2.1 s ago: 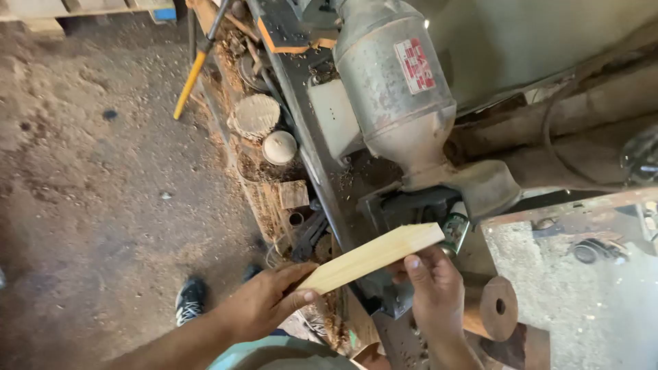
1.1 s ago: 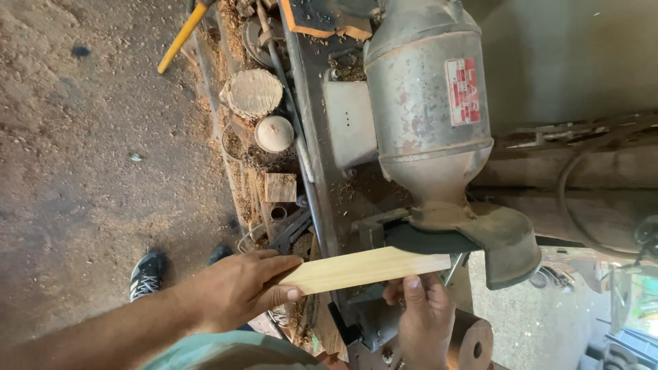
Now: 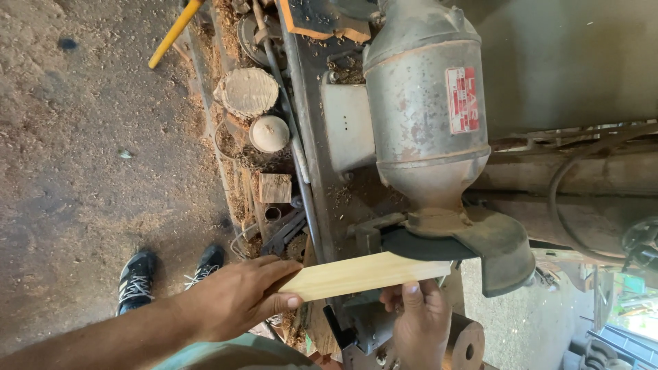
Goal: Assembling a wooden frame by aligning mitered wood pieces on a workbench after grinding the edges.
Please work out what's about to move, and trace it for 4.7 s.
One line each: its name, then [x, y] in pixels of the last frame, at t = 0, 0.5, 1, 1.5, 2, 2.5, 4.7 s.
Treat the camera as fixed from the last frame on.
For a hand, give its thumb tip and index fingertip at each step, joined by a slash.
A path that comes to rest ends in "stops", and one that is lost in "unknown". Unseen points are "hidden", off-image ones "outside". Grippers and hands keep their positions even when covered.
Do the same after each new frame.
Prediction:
short mitered wood piece: [344, 276] [345, 299] [285, 349] outside outside outside outside
left hand: [300, 298]/[302, 272] [292, 324]/[303, 281] outside/[244, 317] outside outside outside unknown
right hand: [412, 280]/[394, 275] [418, 314]/[409, 297] outside/[403, 337] outside outside outside outside

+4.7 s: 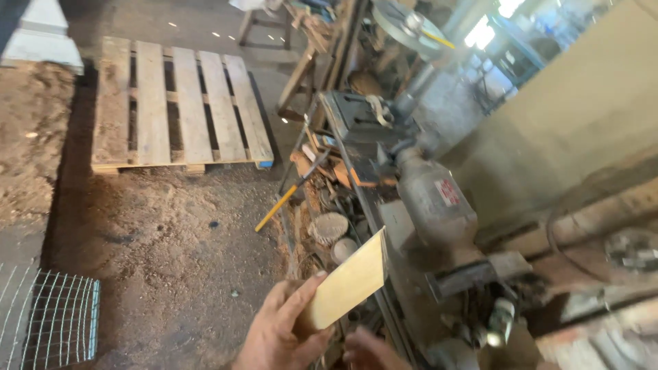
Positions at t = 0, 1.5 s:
short mitered wood piece: [339, 290] outside
left hand: [330, 332]/[319, 275] outside/[341, 356]
right hand: [359, 326]/[338, 345] [422, 356]/[417, 360]

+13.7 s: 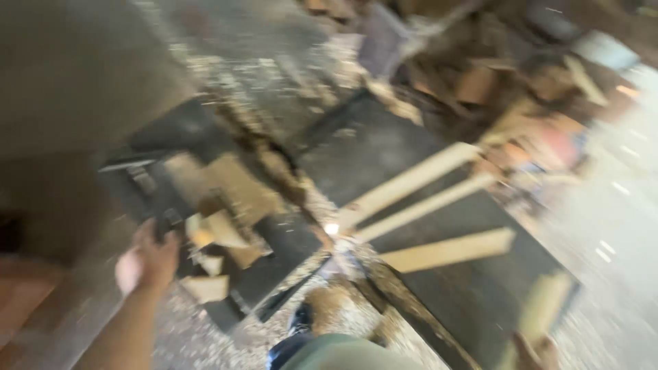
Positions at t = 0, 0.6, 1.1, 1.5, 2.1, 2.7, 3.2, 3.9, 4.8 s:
short mitered wood piece: [535, 324] [518, 325] [541, 321] [541, 322] [526, 312] [520, 300] [525, 309] [535, 306] [534, 306]
long mitered wood piece: [424, 208] [424, 208] [424, 208] [424, 208] [431, 207] [408, 201] [323, 199] [329, 199] [329, 199]
long mitered wood piece with a knot: [406, 185] [406, 185] [406, 185] [406, 185] [406, 185] [406, 185] [406, 185] [410, 184] [388, 203]
left hand: [168, 234]/[158, 220] [182, 238]/[162, 227] [393, 290]/[390, 261] [440, 279]/[444, 248] [416, 241]/[415, 212] [373, 254]/[373, 247] [313, 242]/[307, 224] [390, 227]/[389, 193] [376, 247]/[369, 213]
right hand: [510, 330]/[517, 356] [515, 304]/[545, 309] [534, 316]/[558, 304] [530, 342]/[550, 323] [515, 338]/[534, 316] [504, 327]/[521, 314] [513, 333]/[533, 314] [524, 333]/[540, 315] [526, 333]/[541, 315]

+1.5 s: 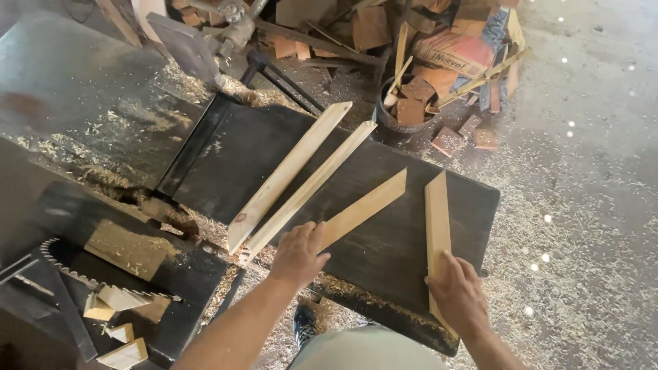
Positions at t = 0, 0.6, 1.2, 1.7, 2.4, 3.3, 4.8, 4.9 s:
short mitered wood piece: [439, 252] [438, 243] [458, 226] [438, 240] [436, 237] [434, 237] [446, 305] [446, 305]
long mitered wood piece: [311, 189] [313, 184] [264, 195] [195, 226] stops
long mitered wood piece with a knot: [288, 173] [288, 173] [288, 173] [288, 173] [287, 170] [282, 195] [324, 148] [315, 156]
left hand: [328, 255]/[323, 223] [293, 229]/[279, 202] [224, 269]/[229, 260] [183, 277]/[172, 262] [254, 228]/[236, 197] [259, 251]/[242, 221] [302, 307]/[251, 228] [294, 275]/[252, 216]
right hand: [427, 278]/[446, 250] [431, 275]/[441, 247] [450, 258]/[460, 239] [428, 271]/[441, 244] [428, 269]/[440, 245] [428, 268]/[440, 244] [282, 255]/[258, 216] [274, 263]/[261, 223]

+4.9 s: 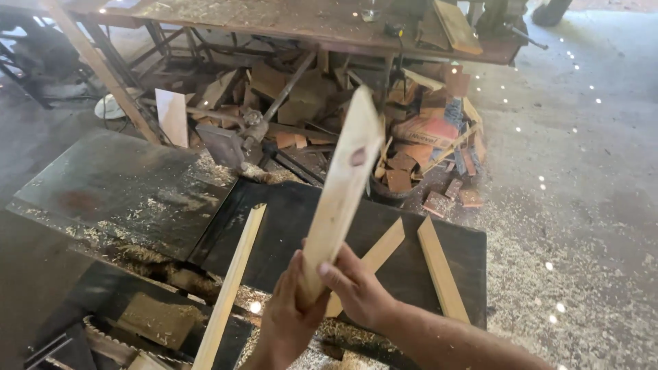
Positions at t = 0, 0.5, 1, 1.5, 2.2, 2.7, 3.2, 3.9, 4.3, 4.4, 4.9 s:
short mitered wood piece: [443, 275] [439, 272] [443, 284] [443, 285] [443, 284] [441, 278] [440, 282] [454, 280] [464, 271] [460, 274] [455, 278]
long mitered wood piece with a knot: [337, 206] [293, 261] [293, 259] [290, 258] [306, 240] [302, 234] stops
short mitered wood piece: [372, 261] [372, 261] [372, 261] [372, 261] [372, 261] [372, 261] [361, 274] [264, 283] [188, 289] [192, 286] [203, 277]
left hand: [331, 296]/[295, 253] [291, 291]/[277, 276] [293, 277]/[279, 261] [294, 268]/[282, 250] [310, 250]/[297, 231] [310, 247]/[298, 227] [356, 298]/[346, 271] [260, 329]/[255, 307] [194, 304]/[188, 299] [197, 303]/[192, 299] [205, 299]/[192, 282]
right hand: [325, 267]/[308, 248] [433, 306]/[442, 282] [436, 302]/[446, 278] [436, 304]/[442, 279] [440, 308]/[446, 281] [441, 305]/[447, 280] [436, 306]/[442, 281] [449, 311]/[455, 284] [461, 302]/[466, 280] [456, 306]/[463, 280] [458, 307]/[460, 282]

